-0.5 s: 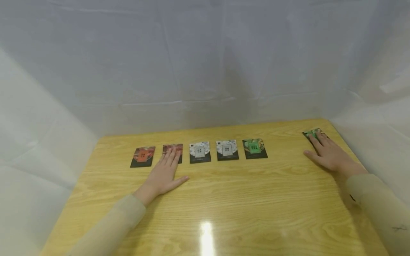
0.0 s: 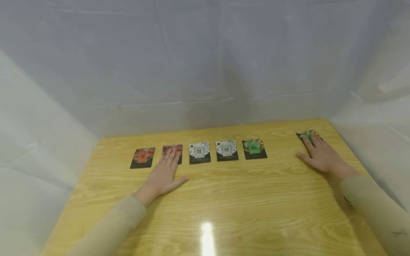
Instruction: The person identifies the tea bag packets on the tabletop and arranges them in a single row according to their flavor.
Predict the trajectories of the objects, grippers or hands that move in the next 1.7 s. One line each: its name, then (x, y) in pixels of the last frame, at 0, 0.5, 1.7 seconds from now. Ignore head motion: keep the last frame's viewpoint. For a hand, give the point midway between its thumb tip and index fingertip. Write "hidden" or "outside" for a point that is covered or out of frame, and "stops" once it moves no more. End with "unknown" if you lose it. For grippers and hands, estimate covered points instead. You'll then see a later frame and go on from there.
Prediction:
green tea bag packet: (310, 138) (299, 141) (282, 147)
right hand: (291, 144) (280, 147) (261, 151)

